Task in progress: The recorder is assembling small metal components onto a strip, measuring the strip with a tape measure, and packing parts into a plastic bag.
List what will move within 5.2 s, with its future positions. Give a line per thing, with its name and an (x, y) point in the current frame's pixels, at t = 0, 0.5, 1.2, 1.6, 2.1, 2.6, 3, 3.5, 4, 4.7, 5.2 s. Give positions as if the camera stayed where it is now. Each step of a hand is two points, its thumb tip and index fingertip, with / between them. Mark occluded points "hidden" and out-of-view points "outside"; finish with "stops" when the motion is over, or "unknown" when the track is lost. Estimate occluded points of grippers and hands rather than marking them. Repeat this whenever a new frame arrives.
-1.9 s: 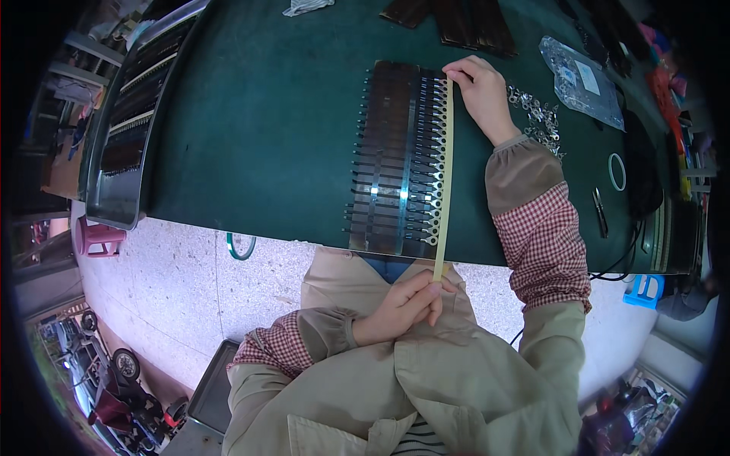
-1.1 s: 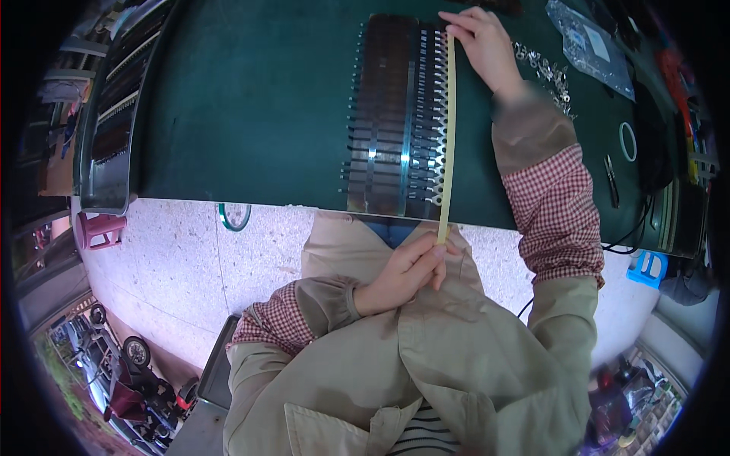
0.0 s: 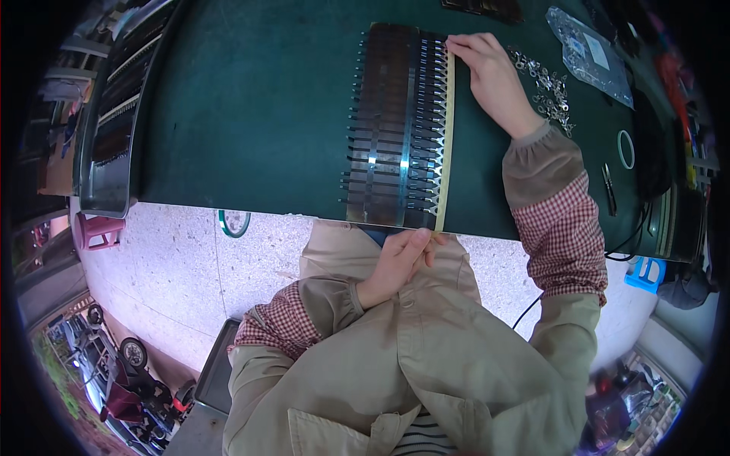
roll of yellow masking tape: (429, 251) (426, 248) (425, 252) hidden hidden hidden hidden (423, 244) (408, 244) (414, 257) (417, 276)
black thread snips: (609, 190) (609, 190) (609, 190) (609, 190) (609, 190) (609, 190) (609, 190) (609, 190) (609, 190) (605, 193) (452, 227)
left hand: (420, 225)/(442, 243) (424, 220)/(440, 240) (423, 224)/(439, 241) (420, 226)/(440, 241) (424, 232)/(433, 257) (422, 230)/(441, 245) (426, 227)/(441, 246) (419, 212)/(436, 239) (408, 215)/(430, 231) (420, 225)/(433, 233) (425, 246)/(441, 254)
right hand: (465, 59)/(447, 42) (469, 199)/(451, 164) (466, 213)/(446, 186) (479, 170)/(450, 141) (478, 109)/(450, 88) (477, 65)/(454, 46) (474, 75)/(455, 51) (455, 251)/(439, 218) (483, 222)/(472, 195) (592, 191)/(596, 183) (459, 237)/(457, 216)

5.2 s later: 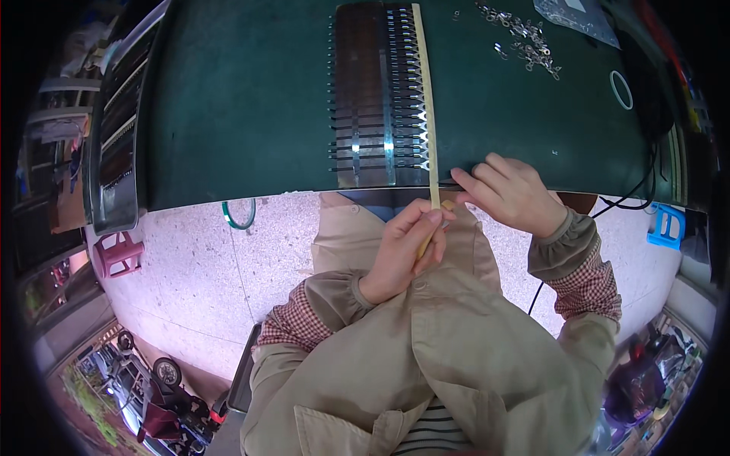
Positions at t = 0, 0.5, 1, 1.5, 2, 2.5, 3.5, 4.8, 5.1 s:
roll of yellow masking tape: (427, 241) (425, 236) (417, 231) (284, 223) (291, 217) (300, 207) stops
black thread snips: (454, 184) (454, 181) (513, 141) stops
left hand: (432, 210)/(450, 217) (433, 208)/(448, 216) (422, 204)/(435, 216) (269, 190)/(292, 201) (276, 186)/(299, 195) (272, 210)/(266, 201) (400, 196)/(402, 150) (400, 192)/(400, 152) (399, 195)/(400, 155)
right hand: (466, 197)/(459, 174) (471, 192)/(463, 170) (467, 196)/(446, 171) (462, 187)/(434, 162) (465, 148)/(439, 126) (467, 92)/(431, 74) (443, 24)/(426, 16) (416, 7)/(426, 9) (419, 18)/(430, 20)

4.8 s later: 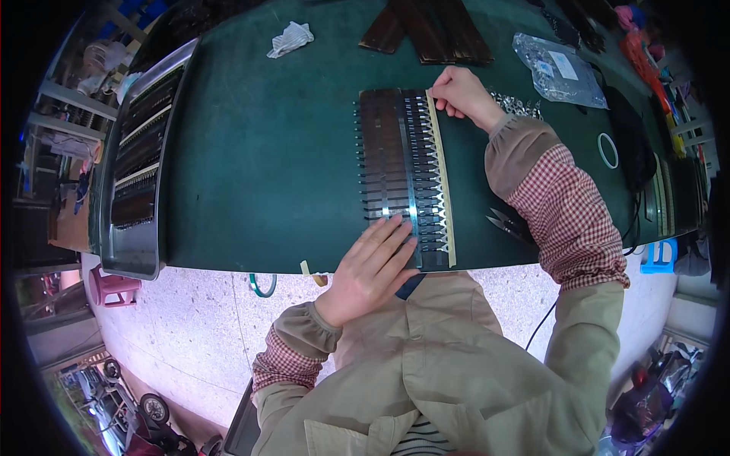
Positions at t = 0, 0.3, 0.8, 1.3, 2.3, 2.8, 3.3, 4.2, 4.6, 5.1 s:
dark flexible strip panel with metal terminals: (403, 177) (402, 178) (401, 175) (401, 178) (408, 176) (393, 177) (391, 177) (393, 166) (165, 156) (150, 181)
left hand: (411, 271)/(413, 238) (410, 273)/(413, 241) (407, 266)/(410, 236) (408, 273)/(412, 242) (414, 264)/(415, 237) (333, 205)/(327, 171) (357, 217)/(353, 192) (348, 186)/(341, 181) (143, 192)/(140, 193) (132, 206)/(130, 205)
right hand: (428, 90)/(436, 91) (430, 102)/(440, 105) (468, 244)/(471, 239) (451, 111)/(427, 91) (466, 189)/(446, 177) (467, 216)/(448, 184) (472, 218)/(452, 182) (557, 176)/(550, 152) (521, 200)/(511, 177) (528, 200)/(516, 182)

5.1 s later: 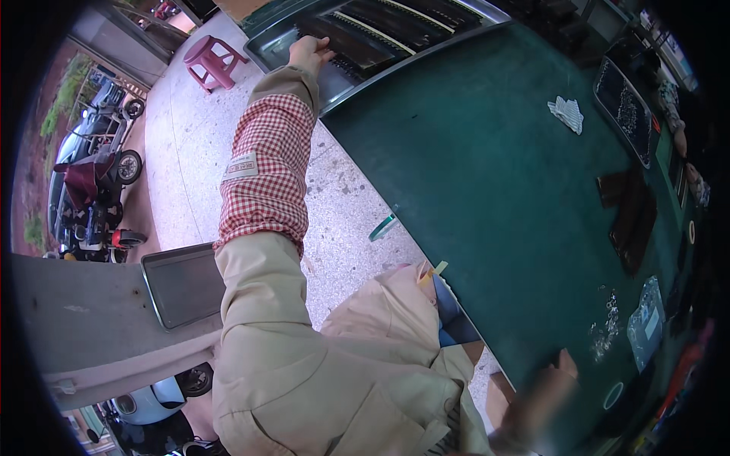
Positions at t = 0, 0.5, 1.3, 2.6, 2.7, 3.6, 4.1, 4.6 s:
clear plastic bag of metal parts: (646, 323) (646, 323) (646, 323) (633, 320) (636, 317) (661, 237) (585, 203) (565, 237)
left hand: (325, 39)/(323, 37) (316, 44)/(315, 48) (486, 124)/(498, 102) (479, 177)/(503, 161) (475, 176)/(498, 160) (491, 165)/(508, 155) (477, 132)/(486, 122) (478, 141)/(489, 133)
right hand: (555, 369)/(563, 352) (549, 367)/(559, 350) (551, 382)/(571, 371) (637, 356)/(637, 354) (641, 350)/(640, 349) (690, 223)/(690, 230) (594, 229)/(593, 228) (552, 330)/(571, 317)

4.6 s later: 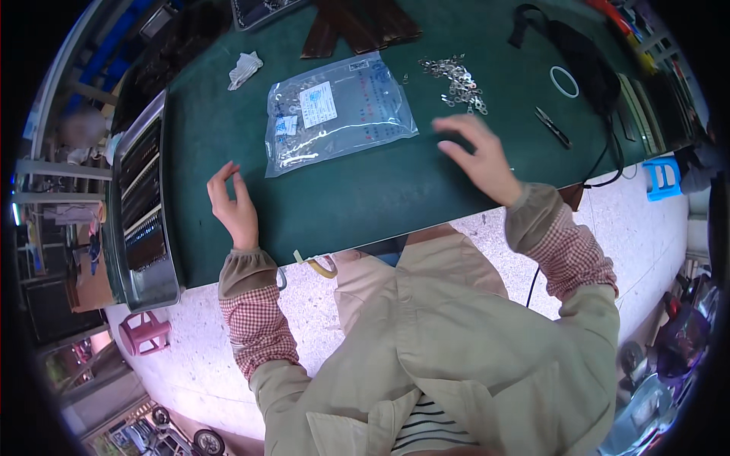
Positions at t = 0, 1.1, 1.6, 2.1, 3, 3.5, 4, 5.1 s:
clear plastic bag of metal parts: (339, 113) (339, 115) (336, 130) (334, 126) (330, 124) (332, 118) (329, 125) (318, 138)
bunch of small metal ring terminals: (456, 83) (450, 84) (469, 77) (460, 83) (410, 90) (444, 90) (475, 93) (435, 104)
left hand: (235, 174)/(231, 164) (399, 74)/(386, 69) (399, 108)/(396, 98) (387, 91)/(376, 89) (385, 85)/(376, 82) (383, 75)/(377, 72) (385, 89)/(379, 85) (375, 110)/(368, 107)
right hand: (437, 149)/(433, 121) (436, 90)/(447, 84) (460, 64)/(461, 67) (453, 64)/(447, 63) (406, 71)/(395, 74) (384, 56)/(372, 66) (489, 52)/(482, 46) (430, 131)/(410, 95)

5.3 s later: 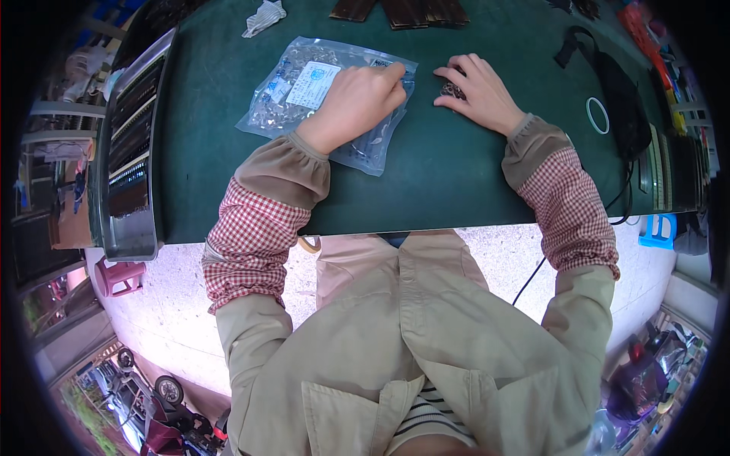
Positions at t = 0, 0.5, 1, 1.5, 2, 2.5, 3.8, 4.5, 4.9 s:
clear plastic bag of metal parts: (328, 103) (332, 96) (333, 94) (332, 92) (336, 86) (336, 79) (309, 115) stops
bunch of small metal ring terminals: (454, 88) (455, 97) (509, 83) (480, 75) (435, 60) (427, 44) (459, 100) (455, 129) (448, 204)
left hand: (399, 85)/(391, 82) (406, 75)/(397, 73) (406, 69)/(396, 68) (406, 67)/(395, 66) (406, 54)/(396, 54) (399, 32)/(386, 36) (370, 116)/(356, 111) (455, 213)/(473, 220) (438, 208)/(469, 215)
right hand: (441, 101)/(439, 68) (440, 94)/(455, 88) (503, 58)/(496, 56) (487, 50)/(471, 39) (448, 40)/(433, 29) (448, 17)/(428, 7) (473, 97)/(469, 80) (439, 167)/(433, 131) (430, 248)/(425, 214)

